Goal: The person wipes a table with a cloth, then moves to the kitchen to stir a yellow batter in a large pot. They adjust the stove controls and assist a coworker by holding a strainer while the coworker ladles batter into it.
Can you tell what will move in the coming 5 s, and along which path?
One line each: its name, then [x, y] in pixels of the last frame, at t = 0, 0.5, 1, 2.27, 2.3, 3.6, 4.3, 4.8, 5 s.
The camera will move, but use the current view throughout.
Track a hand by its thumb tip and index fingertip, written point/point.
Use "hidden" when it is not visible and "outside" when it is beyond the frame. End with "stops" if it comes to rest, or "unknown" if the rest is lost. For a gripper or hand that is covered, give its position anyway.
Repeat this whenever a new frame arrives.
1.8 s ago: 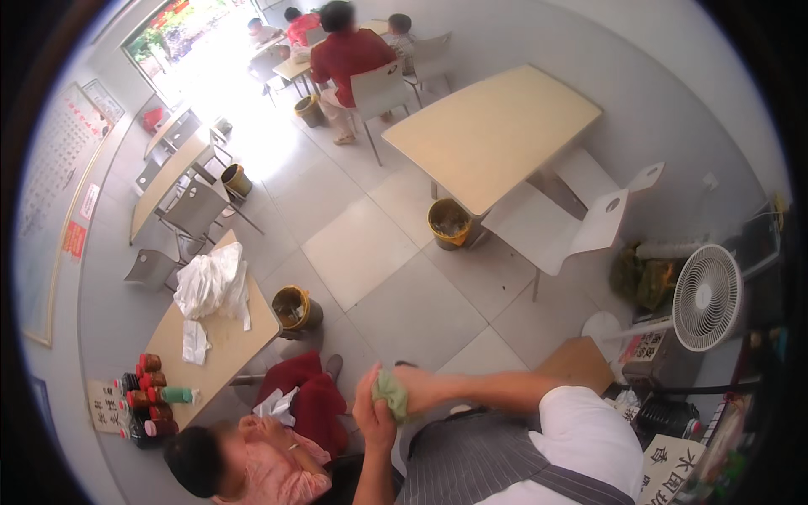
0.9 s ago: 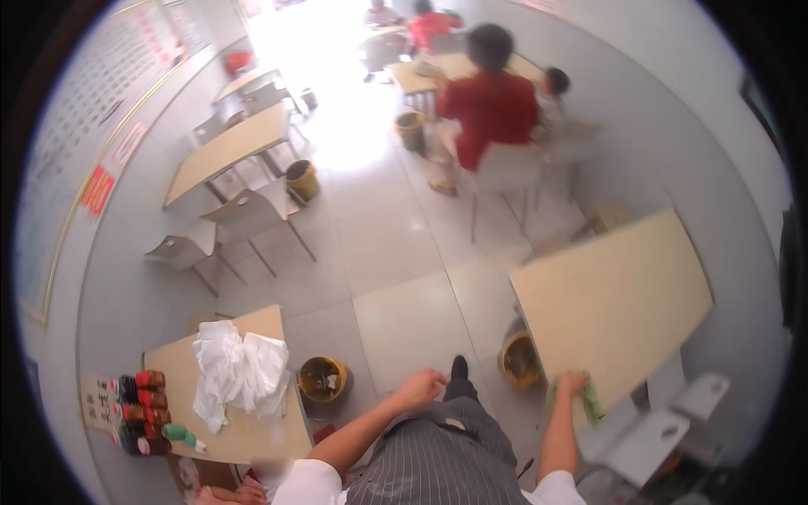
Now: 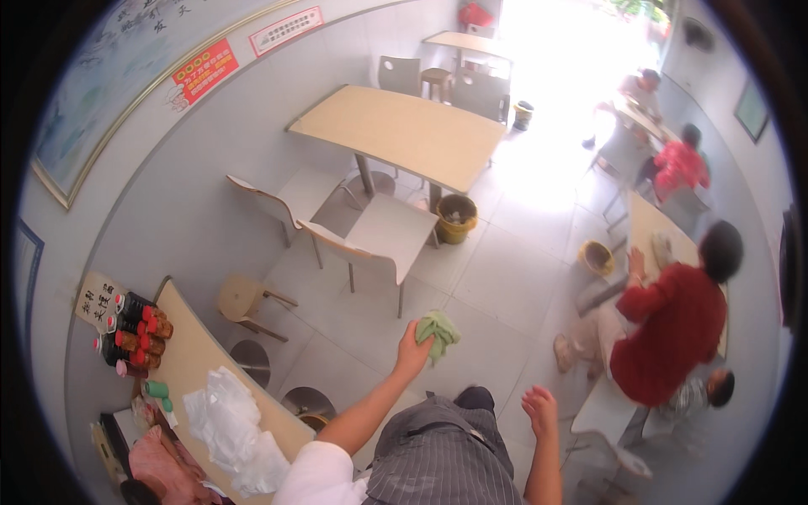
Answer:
green cleaning cloth: [437, 333] [439, 163] [412, 149] [476, 128] [461, 137] [499, 339] outside outside hidden
left hand: [432, 336]/[427, 324] [442, 181]/[435, 165] [434, 154]/[417, 150] [479, 146]/[469, 136] [473, 152]/[462, 142] [521, 340]/[501, 358] outside outside unknown
right hand: [533, 397]/[534, 387] [553, 244]/[552, 241] [540, 191]/[538, 199] [524, 152]/[525, 159] [529, 154]/[531, 161] [474, 339]/[471, 348] outside outside unknown

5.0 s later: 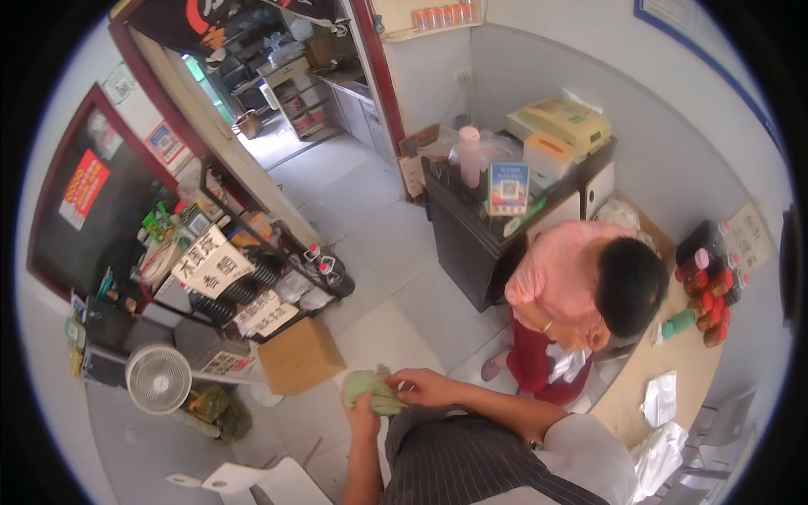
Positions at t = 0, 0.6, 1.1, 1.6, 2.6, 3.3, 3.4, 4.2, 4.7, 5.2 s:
green cleaning cloth: [372, 391] [396, 144] [463, 176] [462, 162] [462, 162] [462, 162] [462, 162] [464, 165] [468, 185] [497, 170]
tissue box with wooden top: [547, 157] [547, 157] [547, 157] [561, 161] [557, 157] [558, 170] stops
clear plastic bag with red print: [444, 151] [444, 151] [444, 151] [444, 151] [444, 151] [444, 151] [444, 151] [512, 146] [517, 149] [525, 118]
left hand: [369, 392]/[363, 375] [399, 146]/[398, 142] [463, 185]/[473, 183] [561, 148]/[563, 152] [530, 151]/[558, 139] [532, 171]/[544, 156] [535, 171]/[542, 157] [496, 154]/[510, 151] [506, 161]/[513, 165] [530, 144]/[536, 144]
right hand: [402, 395]/[390, 383] [408, 208]/[409, 203] [421, 137]/[426, 132] [429, 109]/[439, 108] [440, 118]/[450, 120] [439, 120]/[448, 122] [437, 120]/[447, 123] [443, 154]/[453, 155] [453, 170]/[469, 172] [490, 157]/[494, 161]

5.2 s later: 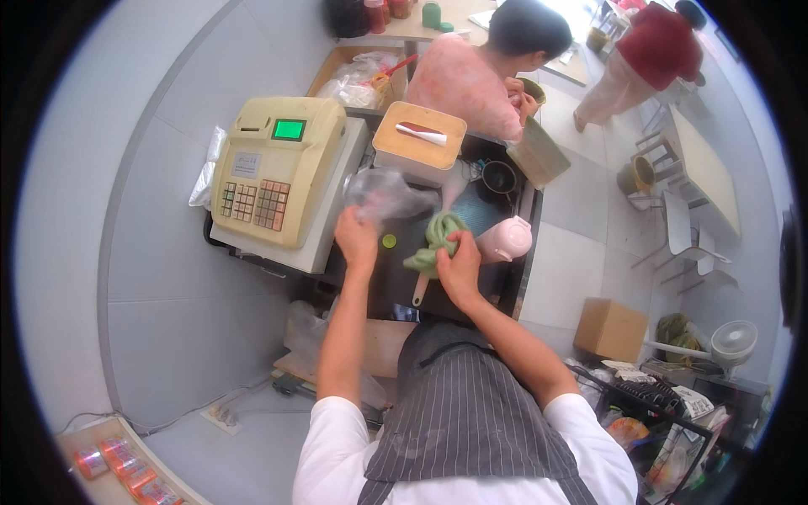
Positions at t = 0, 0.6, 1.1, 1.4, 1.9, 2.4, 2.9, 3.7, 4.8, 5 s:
green cleaning cloth: [437, 241] [444, 213] [444, 213] [444, 213] [444, 213] hidden hidden hidden hidden hidden
clear plastic bag with red print: [388, 197] [322, 272] [390, 414] [437, 453] outside outside outside outside outside hidden
left hand: [359, 217]/[355, 207] [317, 300]/[332, 285] [398, 428]/[400, 417] [457, 463]/[450, 463] outside outside outside outside outside outside
right hand: [448, 249]/[454, 239] [397, 313]/[391, 248] [442, 354]/[434, 349] [462, 407]/[448, 401] outside outside outside outside outside outside

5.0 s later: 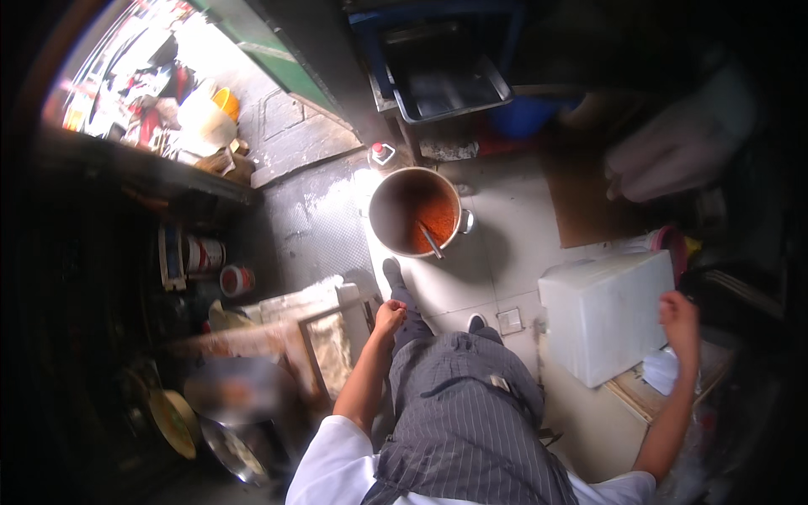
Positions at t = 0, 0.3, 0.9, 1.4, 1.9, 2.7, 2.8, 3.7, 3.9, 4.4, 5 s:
metal stockpot of red sauce: [415, 213] [415, 213] [415, 219] [469, 208] [489, 155] [474, 127] [474, 128] hidden hidden hidden hidden
metal sauce ladle: [431, 240] [431, 240] [427, 250] [473, 244] [490, 199] [450, 157] [448, 156] hidden hidden hidden hidden
left hand: [402, 311]/[404, 308] [364, 251]/[363, 255] [345, 209]/[349, 215] [407, 174]/[402, 181] [432, 120]/[432, 129] [412, 141]/[426, 150] [408, 140]/[423, 148] [446, 191]/[446, 191] [502, 201]/[503, 217] [515, 222]/[513, 223] [532, 385]/[532, 382]
right hand: [667, 306]/[664, 305] [504, 250]/[502, 254] [468, 223]/[459, 234] [521, 254]/[515, 262] [544, 205]/[535, 212] [501, 164]/[493, 164] [498, 160]/[489, 161] [481, 173]/[479, 174] [518, 309]/[522, 313] [393, 332]/[389, 331] [412, 378]/[414, 374]

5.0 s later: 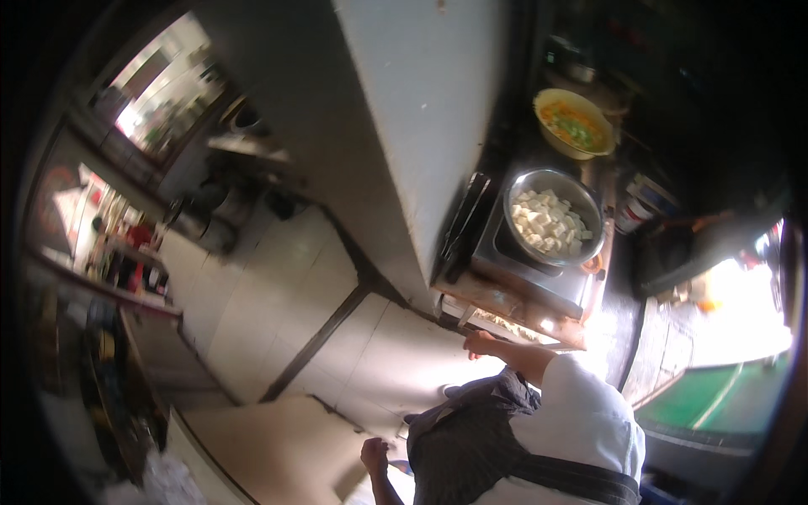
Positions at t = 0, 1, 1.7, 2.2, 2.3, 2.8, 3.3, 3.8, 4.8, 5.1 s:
large steel basin: hidden [270, 108] [270, 108] [270, 108] [270, 108] [280, 113] [322, 122] [265, 109] stops
round perforated metal strainer: hidden hidden [276, 109] [276, 109] [276, 109] [282, 112] [317, 124] [264, 109] stops
round wooden pot lid with handle: hidden [249, 102] [249, 102] [249, 102] [249, 102] [249, 102] [249, 102] [246, 104] [205, 102] [191, 110]
long steel ladle with wooden handle: hidden hidden hidden hidden hidden [244, 112] [244, 112] [264, 106] [256, 89] [233, 97]
left hand: [380, 442]/[382, 441] [303, 283]/[304, 282] [268, 336]/[270, 339] [215, 267]/[213, 268] [215, 256]/[214, 257] [216, 244]/[215, 244] [205, 206]/[206, 208] [222, 126]/[223, 123] [202, 97]/[203, 94] [190, 106]/[192, 104]
right hand: [466, 351]/[466, 354] [388, 298]/[395, 302] [314, 230]/[315, 230] [257, 155]/[258, 158] [261, 141]/[262, 145] [276, 135]/[281, 137] [315, 137]/[321, 139] [247, 132]/[252, 122] [235, 115]/[240, 113] [220, 112]/[222, 113]

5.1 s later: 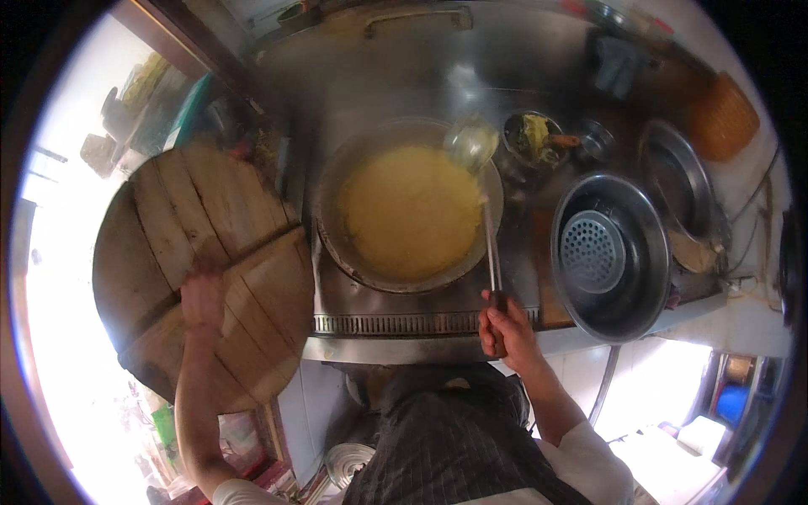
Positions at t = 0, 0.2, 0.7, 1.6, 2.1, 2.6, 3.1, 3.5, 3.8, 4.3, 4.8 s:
round wooden pot lid with handle: [202, 280] [216, 279] stops
long steel ladle with wooden handle: [487, 227] [441, 255] [412, 267] [400, 259] [369, 255] [386, 217] [363, 274] [354, 220] [351, 251] [393, 226] [354, 276]
left hand: [211, 286]/[212, 275] [223, 288]/[225, 276] [382, 288]/[394, 298] [391, 328]/[393, 323] [370, 292]/[379, 294] [378, 286]/[382, 286] [365, 288]/[370, 284] [358, 268]/[362, 264] [355, 265]/[359, 266] [396, 271]/[400, 266] [349, 308]/[359, 301]
right hand: [496, 304]/[486, 300] [455, 280]/[452, 287] [406, 290]/[399, 306] [386, 314]/[386, 313] [373, 295]/[372, 291] [387, 252]/[390, 254] [368, 297]/[372, 294] [349, 271]/[354, 271] [353, 262]/[357, 262] [387, 259]/[393, 259] [355, 306]/[360, 308]

